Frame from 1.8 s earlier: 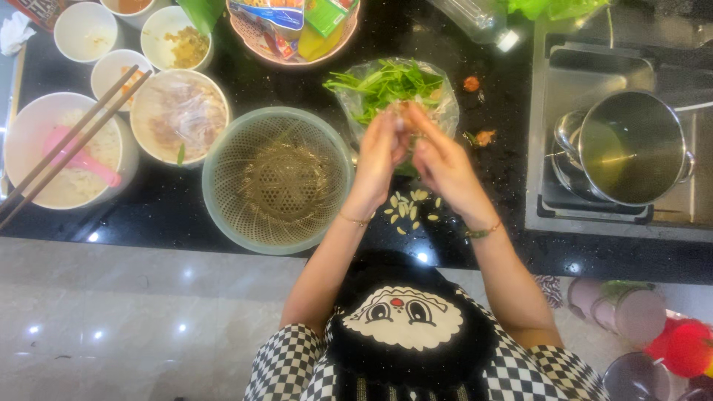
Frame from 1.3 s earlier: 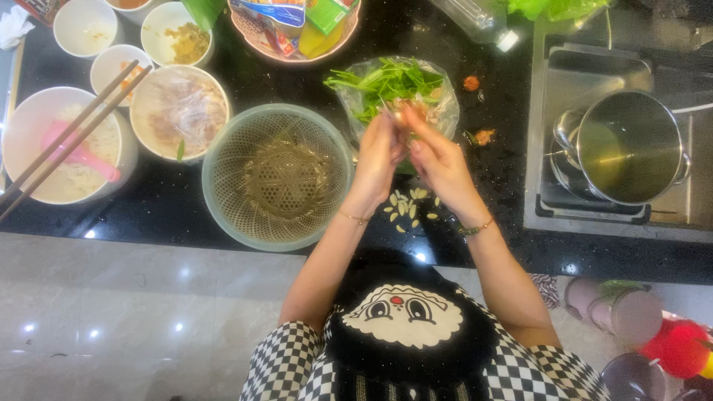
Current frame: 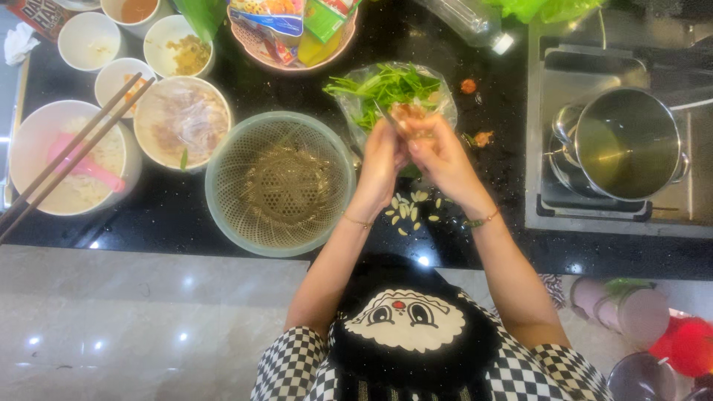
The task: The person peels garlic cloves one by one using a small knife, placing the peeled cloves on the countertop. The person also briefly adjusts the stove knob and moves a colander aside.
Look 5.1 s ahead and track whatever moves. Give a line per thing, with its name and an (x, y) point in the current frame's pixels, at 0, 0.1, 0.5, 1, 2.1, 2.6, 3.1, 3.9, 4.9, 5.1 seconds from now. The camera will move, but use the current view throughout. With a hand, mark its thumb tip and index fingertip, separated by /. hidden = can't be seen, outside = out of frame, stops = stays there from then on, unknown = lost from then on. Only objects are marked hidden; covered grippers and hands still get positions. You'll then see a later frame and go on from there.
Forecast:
small knife: (393, 121) (389, 125) (400, 116) (409, 121) (416, 120) (419, 119) (402, 127) (401, 126) (421, 115) (426, 119)
left hand: (389, 118)/(404, 129) (388, 119)/(402, 131) (387, 116)/(407, 130) (384, 117)/(400, 127) (405, 125)/(403, 116) (404, 130)/(399, 99) (400, 138)/(399, 125) (401, 141)/(403, 126) (408, 137)/(410, 120) (402, 136)/(407, 119)
right hand: (411, 144)/(407, 127) (407, 147)/(405, 125) (417, 136)/(407, 124) (421, 143)/(405, 122) (432, 132)/(414, 116) (432, 131)/(420, 104) (424, 154)/(413, 115) (419, 152)/(416, 129) (435, 127)/(426, 127) (436, 125)/(422, 124)

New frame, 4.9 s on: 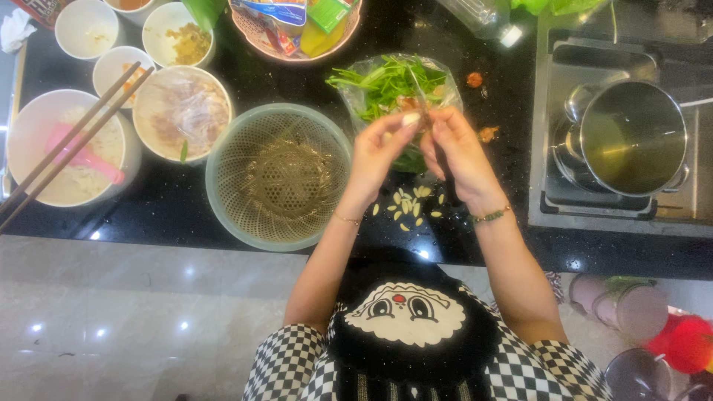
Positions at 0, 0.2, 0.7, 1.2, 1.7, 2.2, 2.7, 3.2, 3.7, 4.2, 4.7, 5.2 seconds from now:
small knife: (424, 109) (429, 113) (410, 116) (421, 114) (413, 108) (427, 69) (429, 76) (532, 93) (474, 119) (501, 112) (486, 112) (399, 136)
pale peeled shallot: (410, 118) (407, 118) (402, 119) (401, 118) (386, 132) (386, 152) (440, 193) (443, 199) (475, 197) (479, 194) hidden hidden
small brown-skinned shallot: (488, 134) (488, 134) (488, 134) (488, 134) (488, 134) (488, 134) (488, 134) (488, 134) (478, 133) (485, 132) (461, 125) (399, 131)
pink peeled shallot: hidden hidden hidden hidden (381, 151) (382, 170) hidden hidden hidden hidden hidden hidden
left hand: (410, 132)/(412, 114) (405, 130)/(409, 114) (402, 131)/(404, 116) (393, 120)/(407, 106) (372, 124)/(396, 118) (381, 148)/(390, 137) (440, 189)/(448, 180) (449, 205)/(452, 195) (475, 199)/(480, 188) (478, 175)/(469, 155) (444, 140)/(440, 118) (399, 142)/(407, 130)
right hand: (438, 122)/(428, 121) (439, 120)/(424, 118) (426, 135)/(412, 114) (436, 127)/(415, 116) (430, 121)/(425, 96) (438, 96)/(429, 90) (427, 111)/(433, 102) (516, 107)/(519, 87) (475, 142)/(481, 119) (478, 133)/(475, 134) (474, 139)/(462, 130) (421, 158)/(415, 114)

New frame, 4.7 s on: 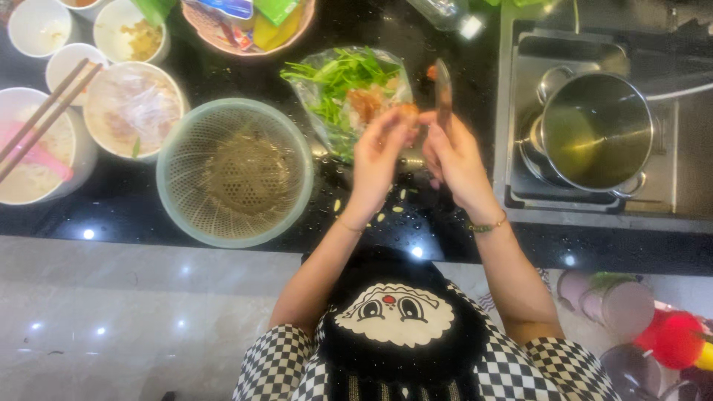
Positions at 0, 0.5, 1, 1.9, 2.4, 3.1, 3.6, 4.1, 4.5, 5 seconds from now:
small knife: (443, 100) (356, 126) (338, 126) (343, 113) (358, 116) (361, 99) (363, 92) (335, 112) (357, 115) (359, 108)
small brown-skinned shallot: (408, 113) (350, 120) (330, 129) (343, 124) (342, 128) (340, 109) (331, 107) stops
left hand: (405, 129)/(402, 107) (360, 132)/(368, 120) (337, 132)/(343, 125) (348, 134)/(352, 123) (345, 133)/(356, 120) (350, 122)/(351, 99) (342, 123)/(342, 95) (341, 120)/(339, 98) (345, 117)/(342, 90) (347, 116)/(343, 92)
right hand: (432, 128)/(422, 120) (378, 148)/(372, 103) (359, 151)/(353, 123) (362, 143)/(367, 129) (372, 131)/(371, 132) (375, 119)/(370, 126) (374, 111)/(384, 80) (350, 136)/(344, 98) (365, 125)/(355, 100) (368, 129)/(361, 97)

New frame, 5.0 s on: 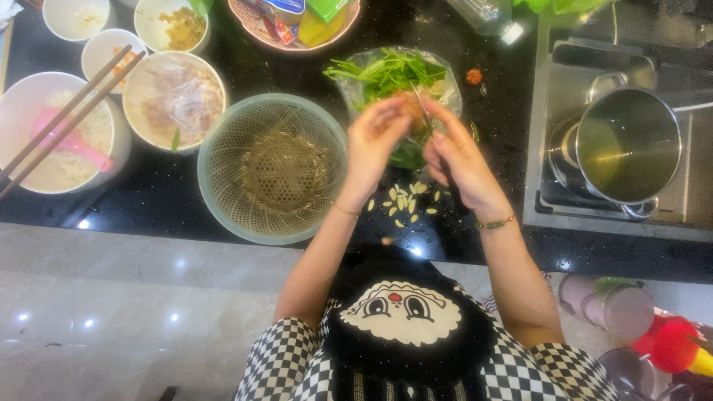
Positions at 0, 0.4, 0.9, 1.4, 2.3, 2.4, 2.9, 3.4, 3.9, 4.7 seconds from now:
small knife: (424, 114) (411, 118) (412, 115) (414, 116) (421, 121) (432, 120) (428, 105) (414, 113) stops
left hand: (407, 121)/(405, 96) (404, 122)/(407, 103) (406, 124)/(412, 108) (409, 127)/(413, 103) (414, 130)/(414, 109) (415, 130)/(415, 109) (406, 120)/(407, 102) stops
right hand: (434, 136)/(425, 103) (424, 148)/(424, 110) (426, 154)/(425, 114) (422, 149)/(427, 110) (430, 137)/(426, 127) (441, 128)/(434, 122) (435, 130)/(436, 101) (422, 141)/(425, 106) (421, 139)/(427, 107) (427, 144)/(426, 108)

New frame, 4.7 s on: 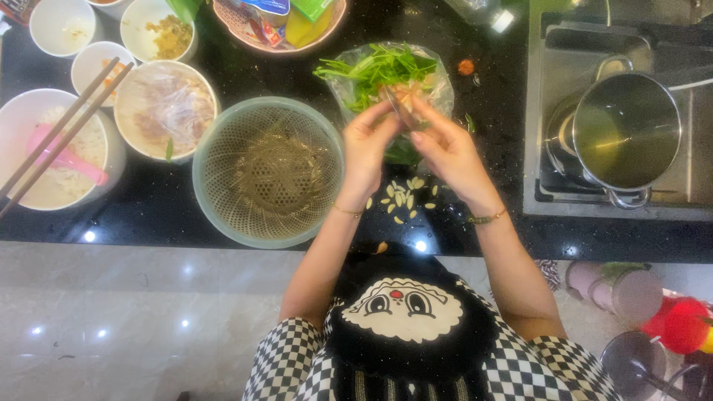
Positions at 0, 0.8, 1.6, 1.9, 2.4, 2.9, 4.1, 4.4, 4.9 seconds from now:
small knife: (399, 111) (424, 107) (422, 106) (413, 108) (410, 111) (411, 105) (422, 107) stops
right hand: (417, 139)/(415, 102) (430, 128)/(421, 101) (436, 120)/(413, 105) (428, 129)/(415, 104) (422, 138)/(418, 102) (421, 137)/(421, 104) (439, 122)/(413, 113) (437, 125)/(419, 97) (432, 124)/(416, 98)

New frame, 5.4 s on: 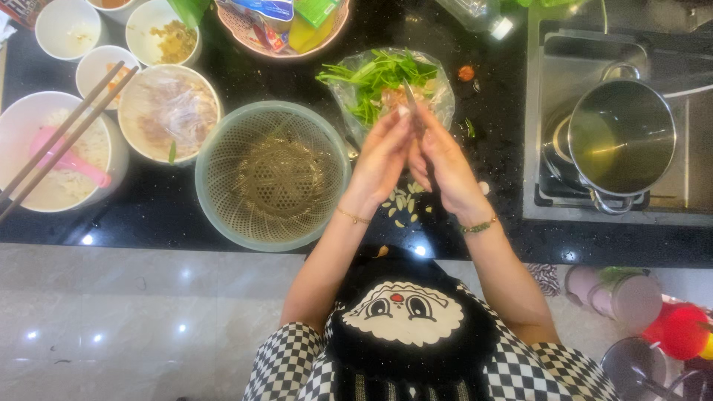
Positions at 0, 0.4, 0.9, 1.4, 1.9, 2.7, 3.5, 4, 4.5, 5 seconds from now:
small knife: (414, 111) (426, 109) (425, 114) (408, 111) (401, 95) (403, 81) (469, 118) (488, 137) (371, 246) (436, 123)
small brown-skinned shallot: (403, 111) (407, 111) (404, 110) (401, 106) (400, 108) (392, 184) stops
scrap of orange shallot skin: (383, 251) (383, 251) (383, 251) (383, 251) (383, 251) (383, 251) (383, 251) (383, 251) (397, 207) (414, 154)
left hand: (402, 121)/(409, 108) (399, 119)/(414, 105) (412, 120)/(400, 105) (396, 117)/(394, 101) (398, 119)/(396, 104) (398, 189)/(393, 184) (378, 175)/(378, 171) (387, 117)/(381, 116) (350, 106)/(345, 104) (394, 160)/(391, 134)
right hand: (428, 132)/(412, 102) (443, 122)/(412, 109) (439, 126)/(412, 113) (418, 128)/(418, 92) (416, 119)/(413, 110) (420, 106)/(414, 79) (484, 146)/(471, 123) (486, 162)/(477, 149) (385, 257)/(380, 239) (420, 152)/(411, 155)

